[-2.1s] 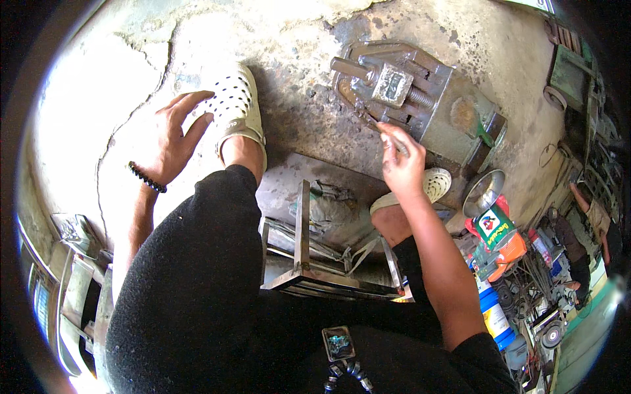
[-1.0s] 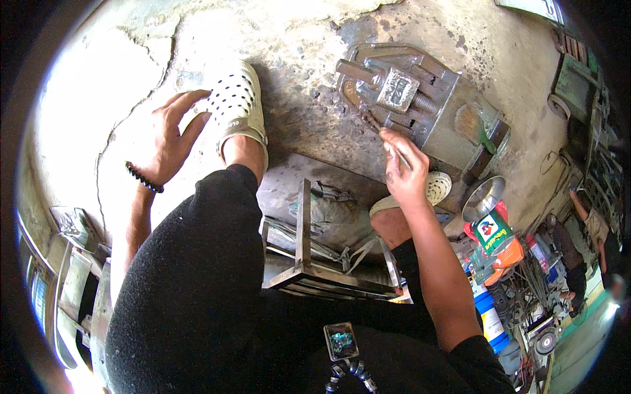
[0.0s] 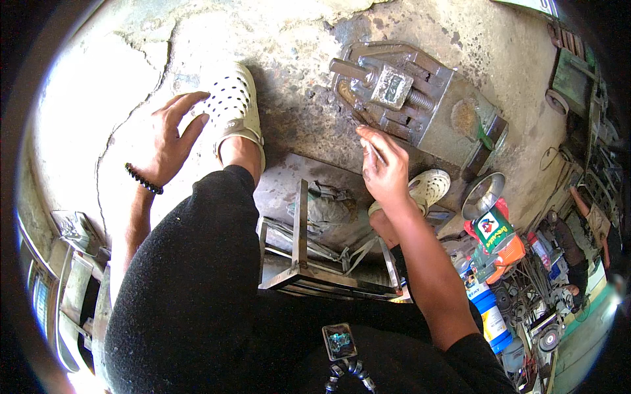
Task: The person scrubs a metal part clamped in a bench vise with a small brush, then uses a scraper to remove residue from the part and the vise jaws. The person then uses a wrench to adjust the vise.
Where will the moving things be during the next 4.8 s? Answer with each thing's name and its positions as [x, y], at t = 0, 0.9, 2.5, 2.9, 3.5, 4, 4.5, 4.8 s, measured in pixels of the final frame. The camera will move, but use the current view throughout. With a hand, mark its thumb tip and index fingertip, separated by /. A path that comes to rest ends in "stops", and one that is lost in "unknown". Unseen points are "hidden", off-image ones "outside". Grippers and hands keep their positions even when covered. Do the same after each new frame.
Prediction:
flat metal scraper: [369, 141] [476, 93] [415, 52] [416, 53] [413, 51] [462, 59] [441, 99] [439, 98]
left hand: [203, 117]/[205, 94] [195, 112]/[198, 89] [184, 108]/[186, 87] stops
right hand: [372, 143]/[365, 132] [473, 98]/[467, 86] [422, 54]/[411, 49] [420, 57]/[409, 52] [414, 55]/[402, 48] [453, 61]/[443, 48] [447, 112]/[436, 92] [445, 107]/[436, 92]

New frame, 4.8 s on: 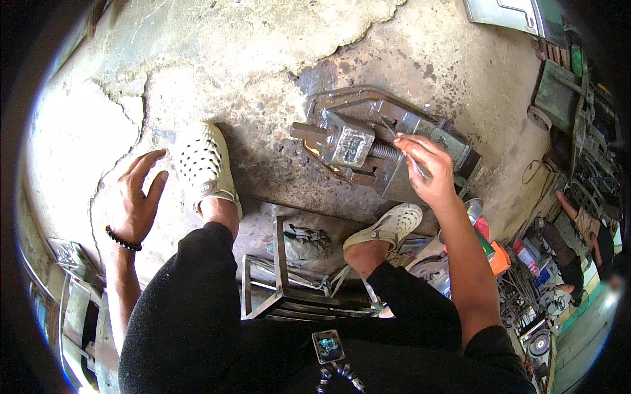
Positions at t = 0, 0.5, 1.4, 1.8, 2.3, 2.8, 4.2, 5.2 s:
flat metal scraper: [404, 148] [403, 152] [419, 150] [410, 145] [405, 153] [400, 148] [419, 111] [412, 144]
left hand: [160, 174]/[159, 153] [162, 174]/[160, 153] [168, 168]/[167, 147] [169, 169]/[168, 146] [166, 170]/[165, 147] [162, 172]/[161, 150] [170, 164]/[170, 142] [167, 163]/[167, 140]
right hand: [410, 156]/[400, 143] [405, 166]/[396, 147] [421, 156]/[413, 143] [414, 154]/[405, 137] [409, 155]/[402, 145] [405, 155]/[396, 140] [415, 114]/[405, 108] [410, 143]/[409, 134]

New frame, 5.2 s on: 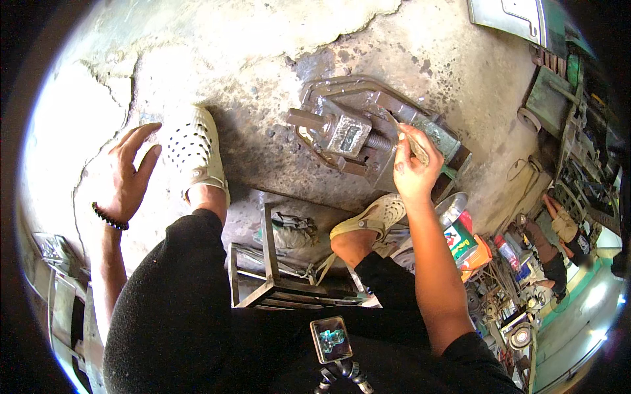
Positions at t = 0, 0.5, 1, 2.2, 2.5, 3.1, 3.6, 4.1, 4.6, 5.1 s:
flat metal scraper: [406, 136] [402, 125] [411, 135] [391, 129] [398, 116] [412, 79] [391, 106] [386, 103] [412, 94] [381, 97]
right hand: [405, 135]/[404, 126] [396, 122]/[393, 114] [407, 133]/[404, 125] [390, 129]/[386, 118] [392, 115]/[390, 106] [408, 87]/[396, 81] [392, 107]/[382, 99] [392, 101]/[379, 87] [406, 96]/[397, 89] [379, 94]/[371, 91]

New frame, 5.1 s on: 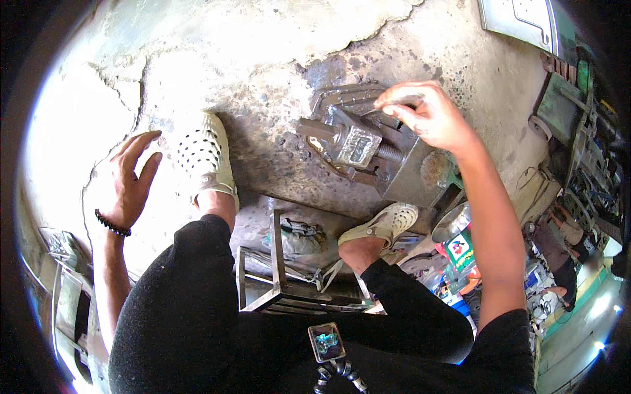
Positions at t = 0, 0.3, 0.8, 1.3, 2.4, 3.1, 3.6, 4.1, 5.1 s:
flat metal scraper: [391, 106] [391, 84] [424, 104] [405, 99] [396, 95] [402, 77] [387, 77] [387, 91] [393, 91]
right hand: [390, 104]/[381, 101] [385, 89]/[376, 84] [422, 111]/[413, 106] [404, 103]/[397, 98] [394, 103]/[385, 99] [388, 88]/[381, 83] [389, 81]/[380, 76] [399, 91]/[391, 89] [399, 103]/[386, 94]

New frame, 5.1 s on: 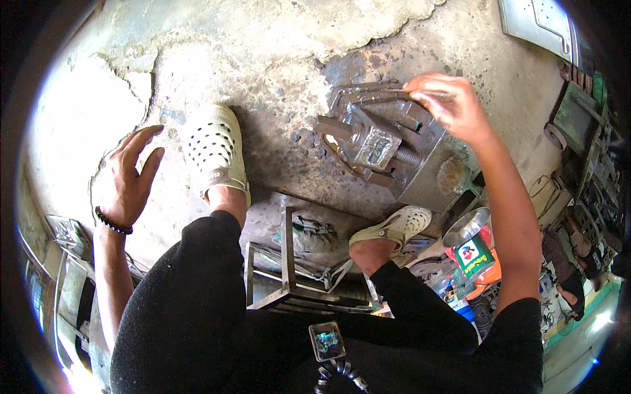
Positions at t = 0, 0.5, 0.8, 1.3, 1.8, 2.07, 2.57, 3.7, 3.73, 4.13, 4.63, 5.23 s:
flat metal scraper: [414, 93] [404, 104] [400, 105] [379, 100] [374, 91] [383, 80] [377, 77] [386, 117] [387, 113] [360, 91] [368, 96] [374, 73]
left hand: [156, 151]/[158, 128] [155, 151]/[157, 130] [156, 154]/[157, 131] [159, 153]/[160, 130] [161, 151]/[162, 129] [161, 154]/[162, 132] [161, 154]/[163, 132] [169, 146]/[171, 125] stops
right hand: [420, 105]/[407, 95] [410, 115]/[394, 104] [408, 115]/[390, 106] [385, 107]/[370, 95] [373, 98]/[361, 93] [377, 82]/[366, 77] [377, 80]/[368, 78] [400, 118]/[377, 112] [403, 119]/[380, 110] [368, 94]/[356, 88] [379, 98]/[362, 91] [373, 88]/[365, 80]

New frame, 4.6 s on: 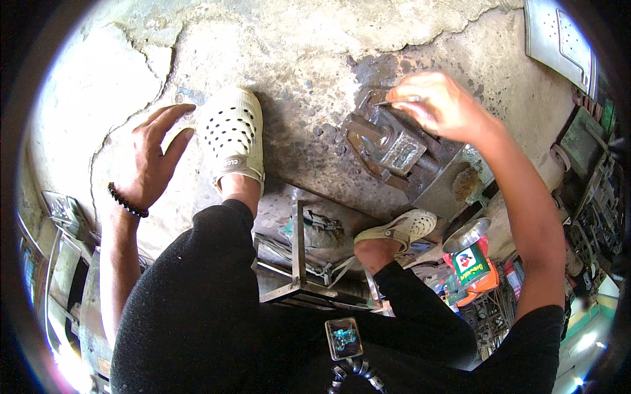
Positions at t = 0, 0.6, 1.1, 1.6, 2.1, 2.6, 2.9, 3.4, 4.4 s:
flat metal scraper: [399, 100] [409, 79] [483, 122] [384, 195] [384, 218] [387, 196] [381, 207] [388, 203] [388, 195]
left hand: [184, 133]/[188, 108] [184, 131]/[188, 106] [189, 143]/[191, 116] [218, 134]/[221, 108] [215, 128]/[218, 101] [226, 126]/[233, 101] [232, 126]/[239, 100] [235, 119]/[244, 95] [224, 127]/[232, 101]
right hand: [410, 104]/[395, 95] [406, 93]/[399, 85] [478, 124]/[481, 108] [392, 197]/[394, 183] [380, 221]/[384, 202] [383, 200]/[384, 184] [380, 211]/[380, 198] [386, 210]/[389, 197] [390, 201]/[389, 186]

